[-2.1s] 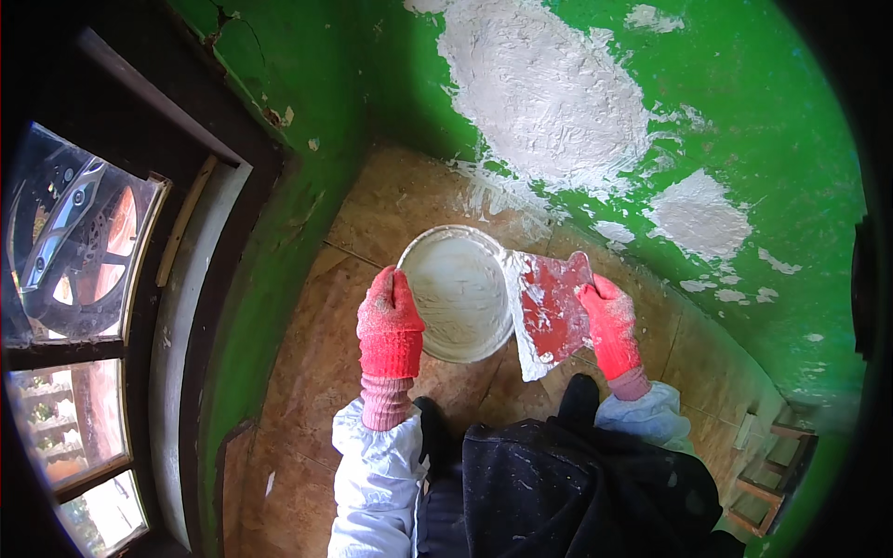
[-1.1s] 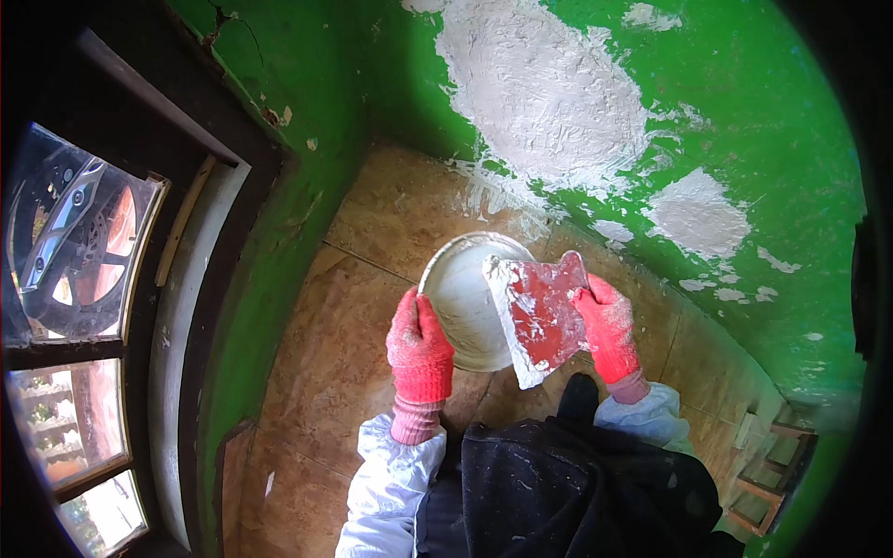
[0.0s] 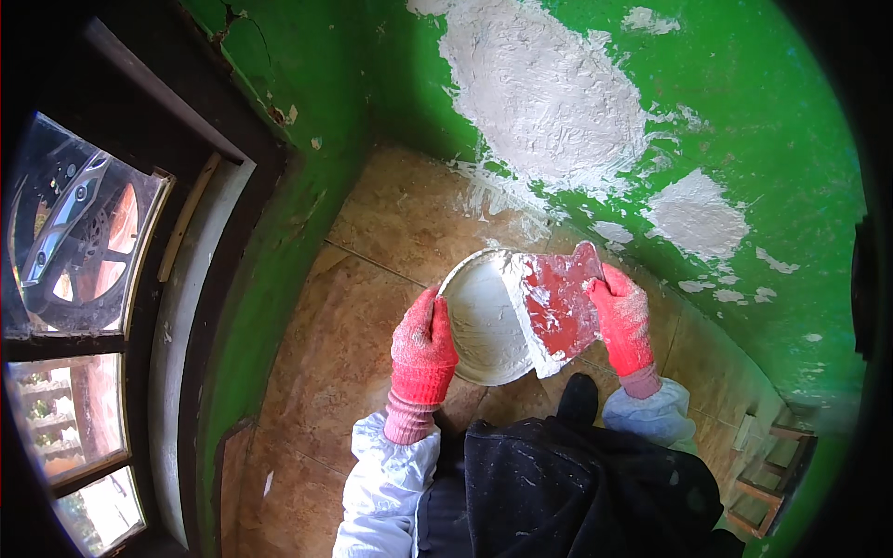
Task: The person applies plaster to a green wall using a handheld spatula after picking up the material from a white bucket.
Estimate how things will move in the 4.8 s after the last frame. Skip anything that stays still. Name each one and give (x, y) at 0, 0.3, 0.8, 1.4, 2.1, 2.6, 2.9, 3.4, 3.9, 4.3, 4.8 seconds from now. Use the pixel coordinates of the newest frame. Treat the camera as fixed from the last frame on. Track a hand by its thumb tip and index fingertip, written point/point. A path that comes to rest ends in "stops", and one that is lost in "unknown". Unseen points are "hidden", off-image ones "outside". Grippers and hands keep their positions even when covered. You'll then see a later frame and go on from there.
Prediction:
round white plastic bucket lid: (491, 317) (496, 323) (492, 302) (515, 277) (527, 248) (533, 261) (539, 258) (532, 264) (529, 269) (530, 274) (523, 276)
wide red plastering spatula: (554, 304) (548, 309) (545, 308) (564, 302) (638, 207) (656, 160) (672, 160) (654, 135) (669, 153) (671, 153) (690, 171)
left hand: (440, 304)/(436, 293) (451, 302)/(448, 291) (434, 278)/(431, 269) (446, 230)/(440, 218) (443, 223)/(441, 218) (458, 234)/(455, 230) (464, 231)/(461, 226) (459, 236)/(456, 232) (456, 243)/(454, 239) (458, 247)/(456, 242) (453, 251)/(452, 246)
right hand: (590, 284)/(590, 265) (579, 288)/(581, 268) (598, 308)/(587, 264) (618, 309)/(608, 289) (661, 253)/(664, 222) (646, 198)/(643, 202) (667, 200)/(661, 207) (673, 181)/(668, 185) (683, 191)/(679, 190) (687, 191)/(681, 193) (700, 207)/(694, 212)

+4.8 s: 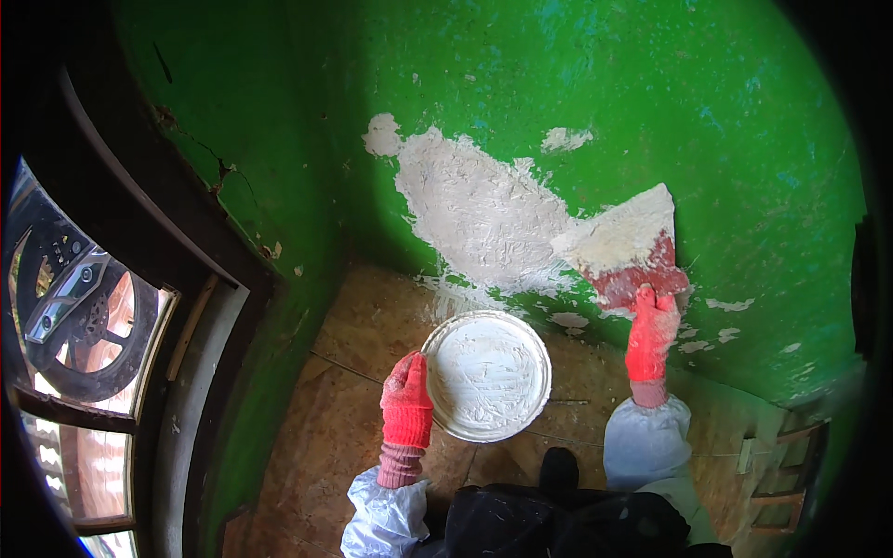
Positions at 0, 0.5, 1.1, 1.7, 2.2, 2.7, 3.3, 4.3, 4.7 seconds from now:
round white plastic bucket lid: (484, 375) (480, 355) (441, 327) (463, 345) (473, 366) (461, 374) (455, 371) (443, 384) (431, 382)
wide red plastering spatula: (628, 251) (629, 303) (527, 366) (529, 364) (524, 380) (571, 376) (553, 392) (534, 405) (526, 405)
left hand: (420, 361)/(420, 355) (408, 357)/(403, 347) (400, 374)/(389, 365) (410, 375)/(405, 363) (418, 374)/(418, 364) (403, 376)/(405, 366) (402, 389)/(400, 374) (398, 383)/(394, 372) (383, 384)/(379, 373)
right hand: (641, 282)/(636, 288) (642, 325)/(640, 321) (568, 389)/(569, 347) (567, 359)/(568, 320) (565, 359)/(570, 321) (609, 361)/(608, 326) (591, 378)/(594, 339) (561, 389)/(565, 361) (560, 389)/(564, 361)

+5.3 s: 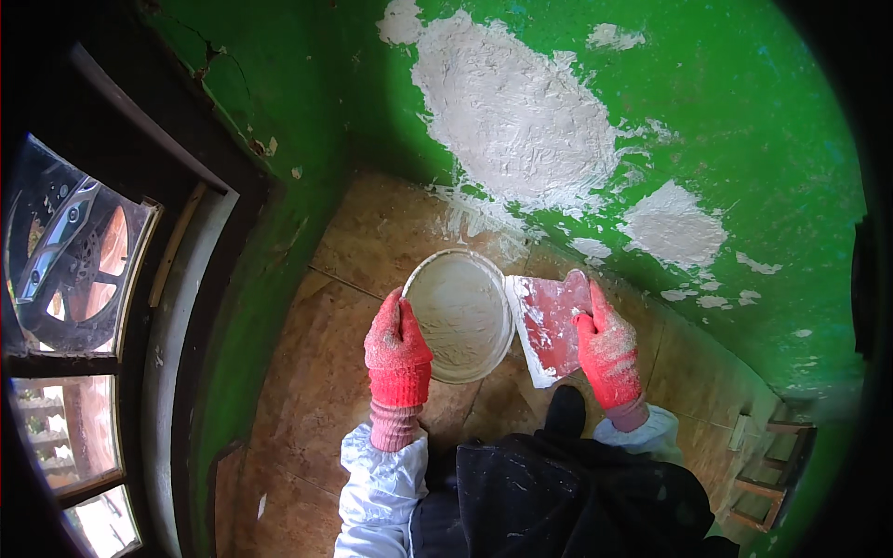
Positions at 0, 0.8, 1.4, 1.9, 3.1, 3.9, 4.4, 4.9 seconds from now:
round white plastic bucket lid: (458, 315) (438, 332) (435, 310) (413, 316) (434, 319) (440, 333) (447, 340) (439, 333)
wide red plastering spatula: (548, 325) (520, 346) (521, 352) (514, 347) (516, 341) (516, 321) (508, 306) (500, 292)
left hand: (400, 306)/(398, 295) (411, 286)/(408, 288) (374, 302)/(384, 307) (373, 332)/(365, 324) (396, 330)/(382, 312) (392, 326)/(388, 313) (404, 307)/(402, 300) (410, 286)/(410, 282)
right hand: (584, 318)/(592, 284) (542, 334)/(545, 305) (546, 332)/(551, 312) (545, 331)/(548, 307) (541, 323)/(546, 296) (542, 303)/(544, 277) (528, 299)/(516, 261) (523, 284)/(508, 251)

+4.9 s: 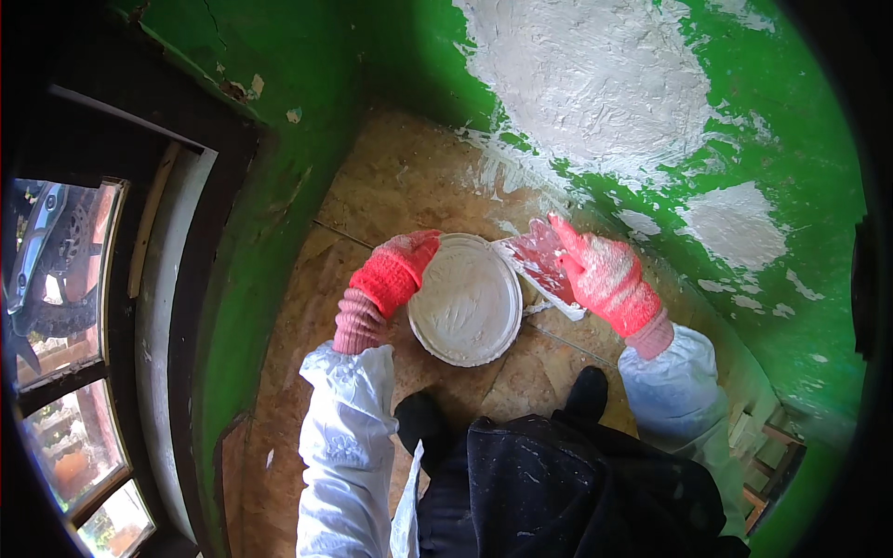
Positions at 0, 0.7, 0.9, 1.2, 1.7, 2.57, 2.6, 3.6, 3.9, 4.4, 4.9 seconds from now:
round white plastic bucket lid: (465, 300) (442, 271) (439, 276) (440, 282) (449, 285) (474, 296) (474, 297) (479, 297) stops
wide red plastering spatula: (541, 265) (545, 275) (537, 281) (539, 281) (553, 315) (522, 279) (520, 279) (518, 274) (516, 290) (510, 284) (526, 278)
left hand: (434, 245)/(434, 238) (392, 252)/(385, 233) (396, 302)/(373, 273) (385, 275)/(376, 265) (393, 281)/(385, 272) (428, 291)/(422, 276) (428, 290)/(423, 276) (418, 268)/(433, 266) (415, 267)/(429, 264) (428, 290)/(431, 261) (431, 283)/(436, 252)
right hand: (567, 258)/(555, 218) (575, 256)/(575, 222) (570, 268)/(575, 233) (574, 274)/(578, 239) (587, 288)/(586, 260) (556, 254)/(558, 228) (554, 254)/(554, 228) (548, 249)/(549, 225) (550, 261)/(546, 239) (542, 256)/(537, 231) (557, 252)/(549, 227)

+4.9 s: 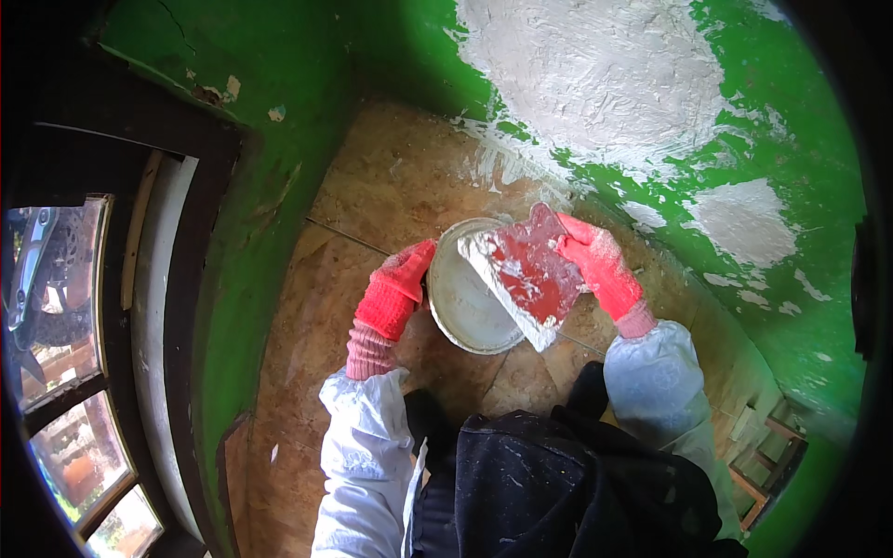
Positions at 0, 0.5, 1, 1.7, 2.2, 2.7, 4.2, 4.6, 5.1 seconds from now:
round white plastic bucket lid: (480, 286) (481, 287) (484, 286) (484, 284) (486, 286) (483, 290) (477, 285) (479, 276) (497, 274)
wide red plastering spatula: (527, 272) (510, 297) (517, 285) (518, 312) (524, 301) (532, 318) (556, 300) (561, 305) (585, 300)
left hand: (428, 278)/(433, 246) (432, 277)/(438, 243) (445, 238)/(449, 249) (450, 234)/(448, 239) (452, 234)/(449, 243) (451, 235)/(450, 239) (434, 237)/(429, 242) (427, 234)/(423, 236) (410, 246)/(414, 235)
right hand: (559, 245)/(550, 219) (544, 266)/(535, 240) (549, 259)/(544, 231) (551, 282)/(545, 260) (555, 275)/(549, 249) (559, 292)/(547, 268) (580, 280)/(578, 256) (586, 288)/(585, 263) (649, 315)/(646, 255)

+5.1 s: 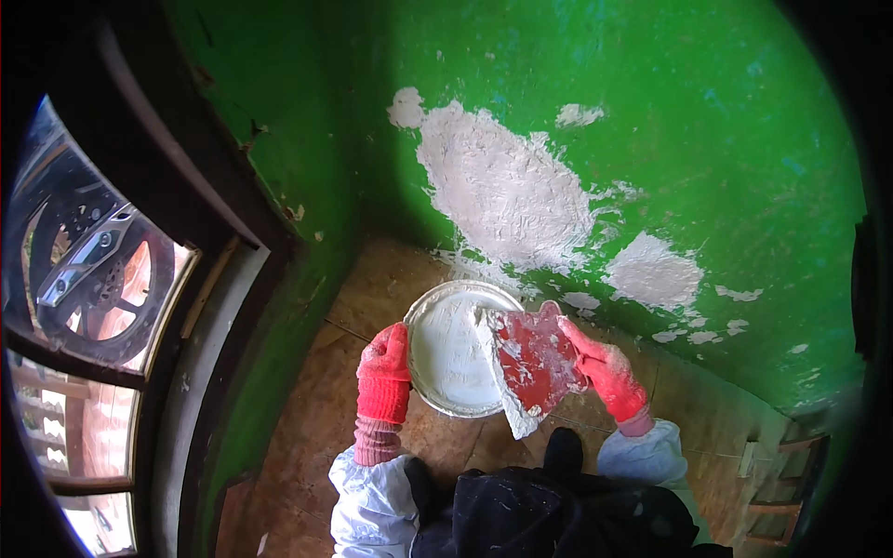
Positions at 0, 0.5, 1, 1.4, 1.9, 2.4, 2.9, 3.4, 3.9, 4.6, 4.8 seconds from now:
round white plastic bucket lid: (463, 349) (472, 340) (466, 312) (468, 299) (465, 284) (463, 294) (463, 303) (459, 308) (463, 313) (456, 302) (455, 298)
wide red plastering spatula: (532, 363) (564, 352) (566, 250) (566, 170) (596, 180) (587, 173) (587, 173) (581, 171) (609, 202) (611, 192) (577, 300)
left hand: (404, 328)/(407, 326) (390, 333)/(390, 322) (383, 313)/(390, 312) (391, 300)/(400, 302) (390, 283)/(403, 287) (392, 294)/(401, 297) (391, 304)/(398, 308) (392, 310)/(399, 313) (394, 316)/(403, 318) (383, 316)/(387, 313) (382, 317)/(387, 313)
right hand: (586, 365)/(571, 321) (618, 358)/(602, 335) (592, 280)/(586, 257) (571, 211)/(562, 208) (597, 218)/(588, 223) (598, 209)/(591, 218) (590, 204)/(583, 218) (593, 208)/(586, 217) (609, 237)/(605, 240) (613, 239)/(608, 256) (588, 295)/(588, 280)

